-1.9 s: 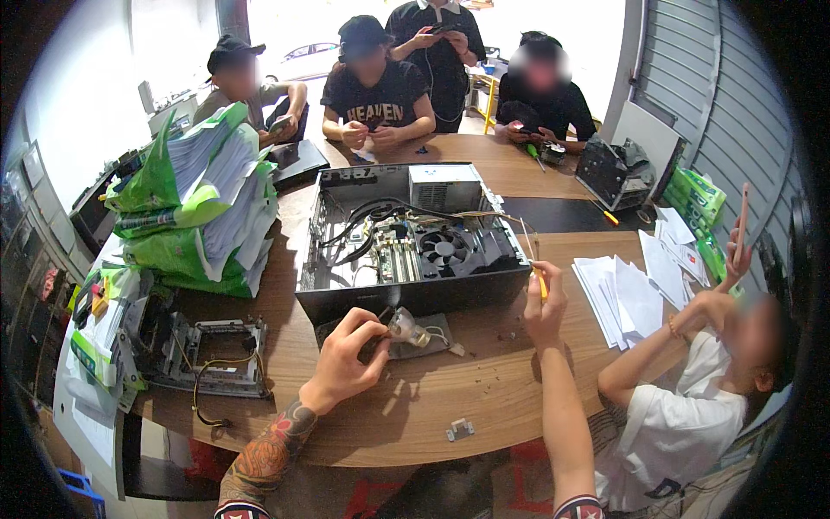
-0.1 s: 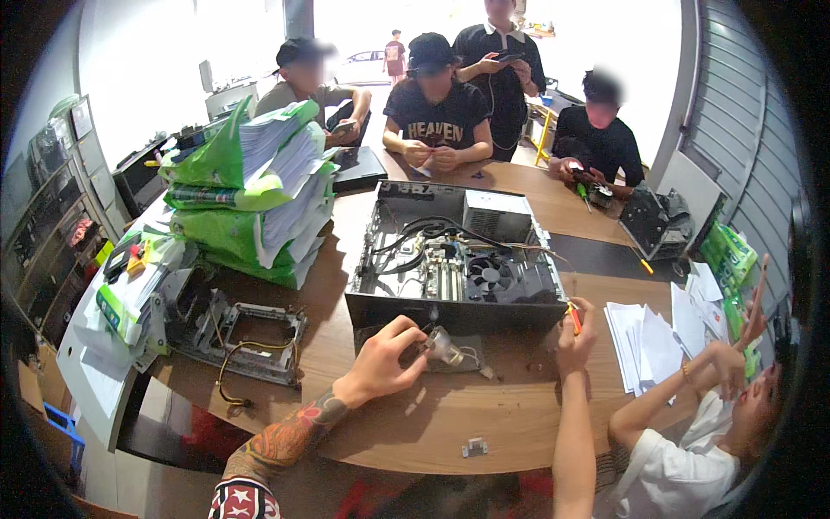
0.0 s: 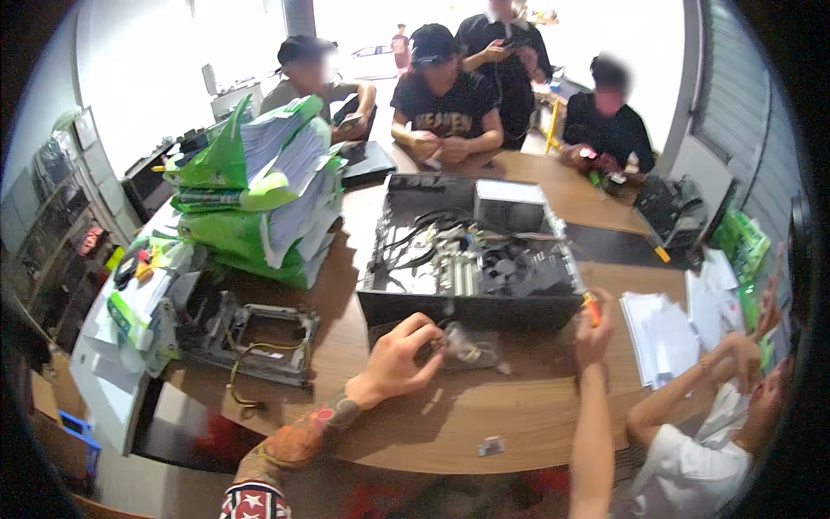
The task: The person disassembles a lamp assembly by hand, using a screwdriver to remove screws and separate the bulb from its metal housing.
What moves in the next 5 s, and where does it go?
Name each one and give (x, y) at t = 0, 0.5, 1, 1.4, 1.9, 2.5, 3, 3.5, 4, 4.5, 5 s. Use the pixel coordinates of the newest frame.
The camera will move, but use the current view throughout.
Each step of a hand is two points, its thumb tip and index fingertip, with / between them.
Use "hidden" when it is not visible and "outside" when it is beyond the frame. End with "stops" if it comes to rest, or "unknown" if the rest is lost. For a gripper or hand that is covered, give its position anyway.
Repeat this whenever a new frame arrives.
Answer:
yellow and red screwdriver: (589, 301) (593, 302) (602, 300) (597, 308) (599, 305) stops
metal lamp retaining bracket: (440, 344) (434, 345) (428, 345) (423, 346) (431, 341) (430, 314) (424, 322) (413, 322) (414, 325) (417, 325) (420, 322)
left hand: (439, 354)/(439, 340) (444, 349)/(443, 338) (439, 342)/(440, 331) (427, 346)/(426, 335) (424, 338)/(426, 333) (412, 310)/(428, 310) (409, 326)/(413, 324) (415, 332)/(406, 317) (413, 320)/(405, 313) stops
right hand: (590, 310)/(593, 292) (598, 303)/(604, 290) (599, 305)/(603, 293) (599, 313)/(603, 302) (597, 312)/(601, 300) (608, 308)/(612, 295) (603, 309)/(607, 297) stops

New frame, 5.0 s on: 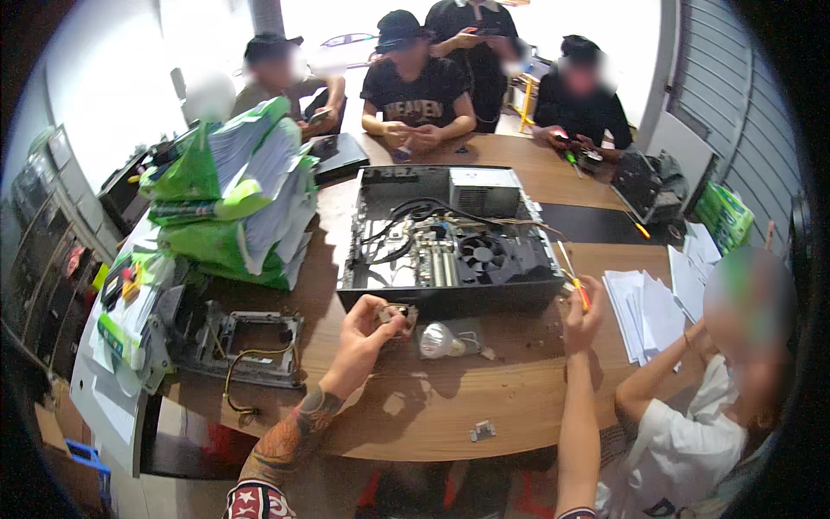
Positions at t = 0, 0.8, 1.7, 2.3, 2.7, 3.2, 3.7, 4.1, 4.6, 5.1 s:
metal lamp retaining bracket: (399, 318) (394, 313) (396, 316) (391, 319) (389, 322) (391, 332) (401, 333) (401, 333) (395, 334) (383, 329)
left hand: (397, 318)/(387, 312) (397, 313)/(391, 311) (378, 310)/(397, 308) (377, 324)/(396, 315) (369, 314)/(383, 296) (376, 327)/(387, 303) (388, 335)/(401, 303) (401, 344)/(399, 310) (395, 342)/(397, 309) (372, 330)/(388, 310)

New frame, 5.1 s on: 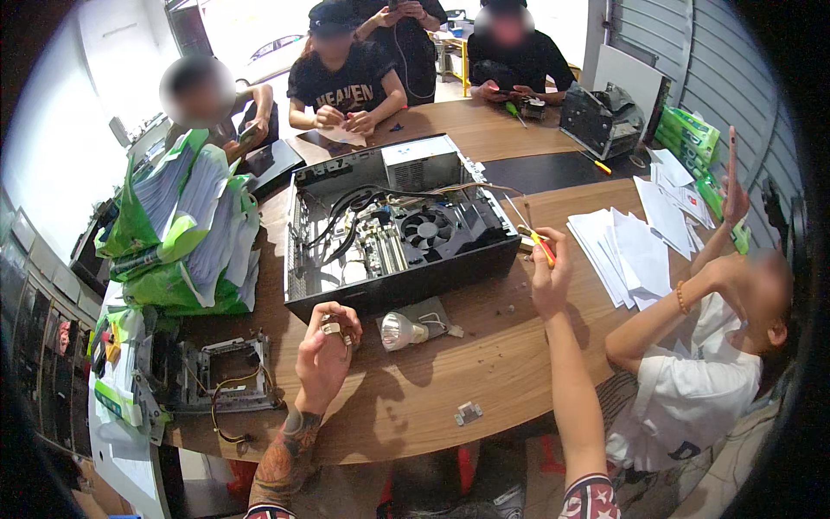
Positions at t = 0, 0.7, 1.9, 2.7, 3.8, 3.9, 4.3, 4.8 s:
silver reflector lamp bulb: (402, 331) (402, 331) (402, 331) (401, 329) (404, 343) stops
metal lamp retaining bracket: (337, 331) (340, 333) (343, 332) (374, 313) hidden hidden hidden hidden
left hand: (324, 336)/(339, 310) (328, 331)/(344, 310) (320, 316)/(347, 313) (393, 345)/(366, 302) (395, 365)/(399, 313) (393, 368)/(396, 315) (394, 365)/(392, 316) (396, 365)/(400, 312)

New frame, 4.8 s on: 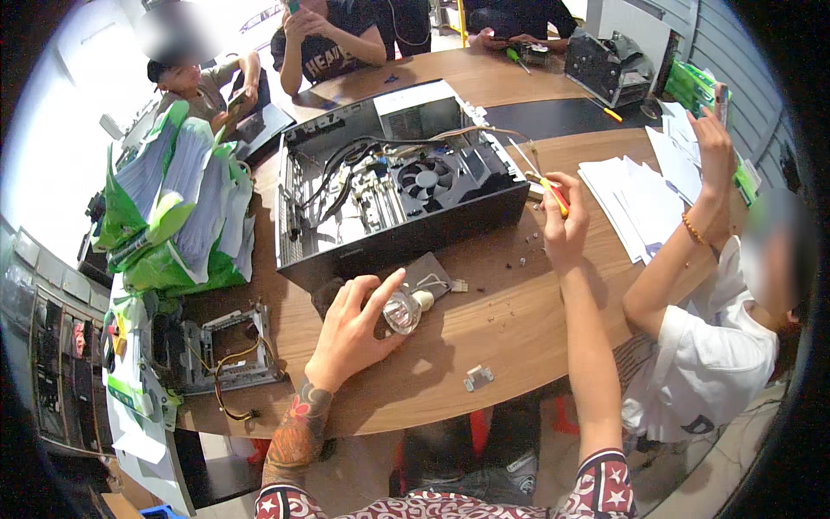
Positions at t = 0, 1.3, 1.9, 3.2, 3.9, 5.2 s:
silver reflector lamp bulb: (406, 309) (387, 310) (402, 305) (407, 307) (411, 308) (441, 334)
left hand: (401, 326)/(400, 269) (380, 323)/(376, 286) (394, 324)/(384, 277) (405, 326)/(394, 280) (419, 329)/(405, 280) (327, 280)/(350, 263)
right hand: (550, 192)/(549, 177) (530, 187)/(536, 173) (529, 189)/(532, 174) (543, 191)/(542, 177) stops

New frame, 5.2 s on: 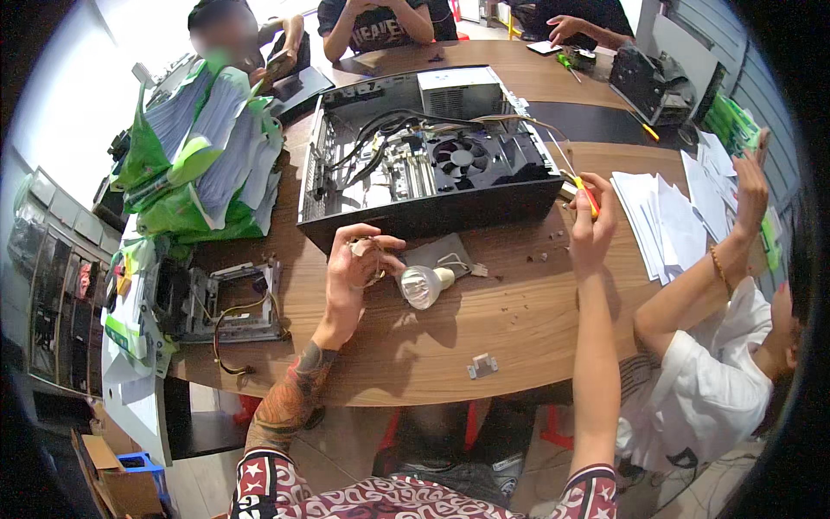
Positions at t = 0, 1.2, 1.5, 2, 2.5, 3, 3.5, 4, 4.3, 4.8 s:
metal lamp retaining bracket: (367, 259) (364, 262) (385, 279) (393, 282) (392, 280) (400, 287) (389, 284) (407, 296) (408, 293) (415, 296)
left hand: (349, 243)/(374, 230) (365, 251)/(372, 237) (405, 278)/(399, 254) (411, 283)/(408, 258) (410, 282)/(406, 256) (419, 289)/(418, 263) (410, 282)/(405, 260) (430, 294)/(421, 266) (435, 302)/(422, 269) (440, 313)/(428, 272)

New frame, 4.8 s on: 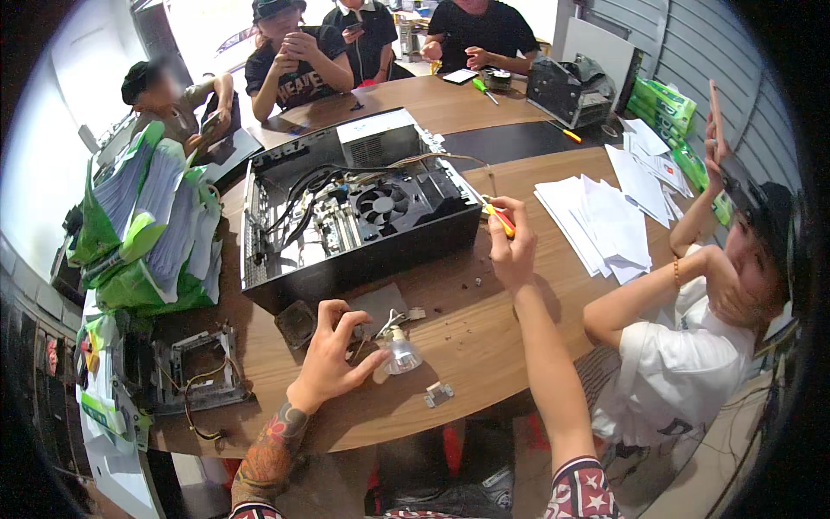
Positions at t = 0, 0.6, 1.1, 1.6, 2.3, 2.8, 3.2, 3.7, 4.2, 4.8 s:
yellow and red screwdriver: (490, 210) (483, 214) (483, 212) (489, 216) (508, 221) (506, 217) (492, 217) (504, 218) (499, 209) (498, 209)
silver reflector lamp bulb: (401, 354) (401, 354) (395, 355) (398, 355) (400, 354) (395, 345) (380, 351) stops
metal lamp retaining bracket: (358, 344) (349, 345) (368, 359) hidden hidden hidden hidden hidden (349, 355) (353, 346)
left hand: (385, 354)/(365, 319) (371, 355)/(357, 326) (398, 373)/(381, 334) (408, 373)/(392, 332) (403, 371)/(401, 330) (394, 364)/(394, 322) (382, 366)/(381, 321) (384, 372)/(386, 326) (357, 369)/(364, 330) (374, 372)/(374, 344)

